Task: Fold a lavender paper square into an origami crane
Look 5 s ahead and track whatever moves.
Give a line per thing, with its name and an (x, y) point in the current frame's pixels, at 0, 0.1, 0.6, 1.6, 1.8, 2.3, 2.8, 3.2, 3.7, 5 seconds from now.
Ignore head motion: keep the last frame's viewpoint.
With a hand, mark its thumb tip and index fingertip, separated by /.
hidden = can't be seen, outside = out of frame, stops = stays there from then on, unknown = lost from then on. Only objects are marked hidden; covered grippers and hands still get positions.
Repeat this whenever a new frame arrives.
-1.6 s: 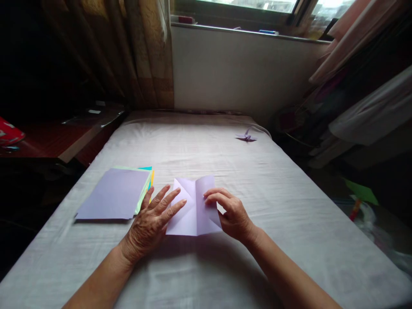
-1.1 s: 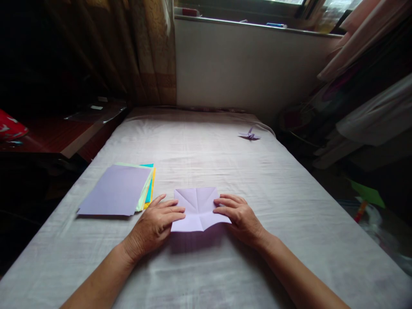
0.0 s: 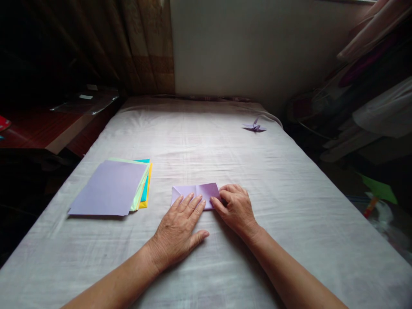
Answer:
left hand: (208, 234)/(205, 203) (208, 234)/(205, 203) (208, 233)/(206, 203) (208, 232)/(206, 204) (208, 232)/(205, 204) (208, 232)/(205, 203) (199, 233)/(203, 209) (167, 238)/(174, 212) (186, 229)/(180, 209) (186, 218)/(191, 197)
right hand: (213, 197)/(218, 204) (213, 196)/(218, 205) (213, 196)/(219, 204) (209, 204)/(212, 197) (209, 204)/(212, 198) (215, 204)/(217, 197) (221, 204)/(223, 197) (221, 204)/(223, 197) (220, 203)/(222, 197) (201, 227)/(197, 202)

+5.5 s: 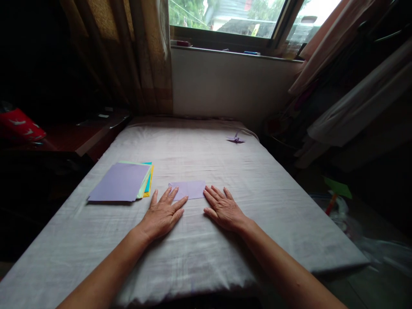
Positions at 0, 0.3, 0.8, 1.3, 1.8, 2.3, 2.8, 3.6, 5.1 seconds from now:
creased lavender paper square: (189, 190) (188, 190) (187, 191) (187, 186) (185, 177) (186, 185) (185, 180) (189, 177) (183, 181)
left hand: (180, 210)/(186, 198) (169, 196)/(170, 186) (179, 194)/(176, 178) (175, 185)/(175, 181) (177, 186)/(180, 185) (184, 209)/(188, 188) (184, 200)/(185, 185) (178, 195)/(182, 182) (193, 202)/(196, 194)
right hand: (204, 209)/(201, 192) (207, 190)/(204, 182) (202, 190)/(203, 180) (207, 181)/(207, 182) (207, 183)/(203, 179) (201, 188)/(194, 187) (195, 197)/(188, 191) (202, 189)/(198, 188) (205, 193)/(206, 196)

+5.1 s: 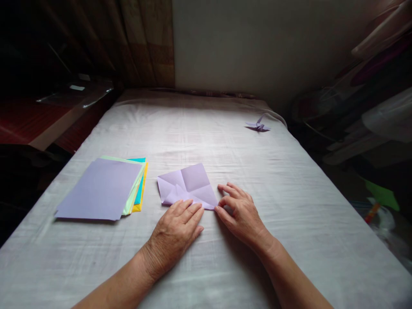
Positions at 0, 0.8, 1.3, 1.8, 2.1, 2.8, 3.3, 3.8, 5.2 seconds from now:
left hand: (201, 224)/(205, 210) (199, 223)/(204, 208) (200, 223)/(205, 208) (199, 223)/(205, 207) (200, 222)/(205, 207) (199, 223)/(205, 208) (200, 223)/(205, 208) (197, 224)/(202, 207) (207, 242)/(208, 208)
right hand: (217, 207)/(218, 210) (216, 205)/(218, 209) (216, 205)/(218, 207) (209, 206)/(214, 202) (209, 206)/(213, 202) (219, 206)/(214, 206) (217, 208)/(209, 207) (207, 206)/(210, 206) (208, 206)/(210, 206)

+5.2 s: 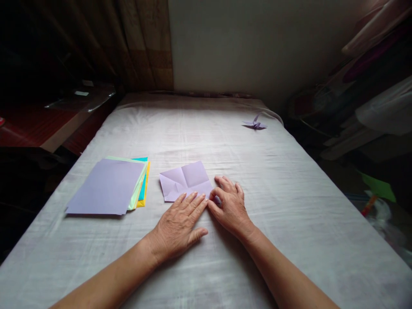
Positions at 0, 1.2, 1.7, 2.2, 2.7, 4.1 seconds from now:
creased lavender paper square: (187, 184) (188, 184) (187, 183) (187, 183) (188, 184) (209, 182)
left hand: (207, 233)/(208, 202) (191, 213)/(190, 193) (187, 215)/(185, 190) (195, 212)/(198, 201) (192, 210)/(194, 198) (192, 209)/(197, 206)
right hand: (208, 200)/(210, 201) (209, 201)/(210, 201) (209, 200)/(210, 201) (211, 198)/(209, 193) (216, 196)/(209, 197) (208, 201)/(204, 203)

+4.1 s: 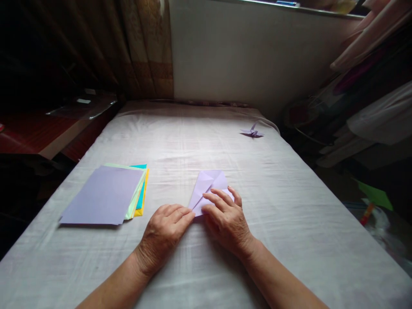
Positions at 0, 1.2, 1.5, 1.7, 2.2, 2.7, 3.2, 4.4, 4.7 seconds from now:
left hand: (190, 219)/(196, 215) (187, 217)/(190, 213) (188, 215)/(188, 216) (186, 215)/(186, 217) (181, 214)/(187, 209) (181, 212)/(184, 210) (182, 214)/(195, 211) (197, 238)/(199, 209) (196, 238)/(198, 209)
right hand: (207, 210)/(204, 212) (212, 213)/(208, 211) (215, 211)/(211, 208) (223, 201)/(220, 202) (218, 193)/(217, 194) (217, 192)/(216, 194) (216, 191)/(217, 194) stops

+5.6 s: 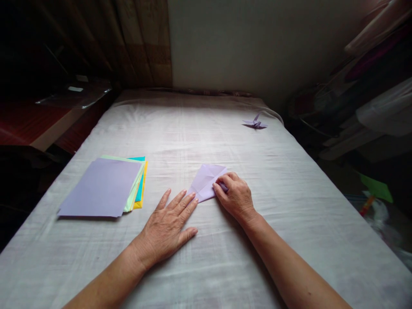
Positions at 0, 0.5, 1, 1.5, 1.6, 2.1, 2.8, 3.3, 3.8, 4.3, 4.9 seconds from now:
left hand: (197, 229)/(200, 202) (197, 229)/(200, 201) (196, 229)/(198, 202) (196, 228)/(198, 201) (196, 228)/(199, 201) (192, 233)/(194, 205) (177, 238)/(180, 210) (193, 235)/(195, 204) stops
right hand: (215, 184)/(216, 185) (203, 193)/(216, 185) (208, 191)/(220, 183) (231, 180)/(234, 176) (226, 185)/(225, 175) (200, 215)/(199, 189) (199, 215)/(198, 189) (199, 207)/(196, 185) (199, 187)/(195, 172) (190, 217)/(187, 191) (218, 188)/(218, 173)

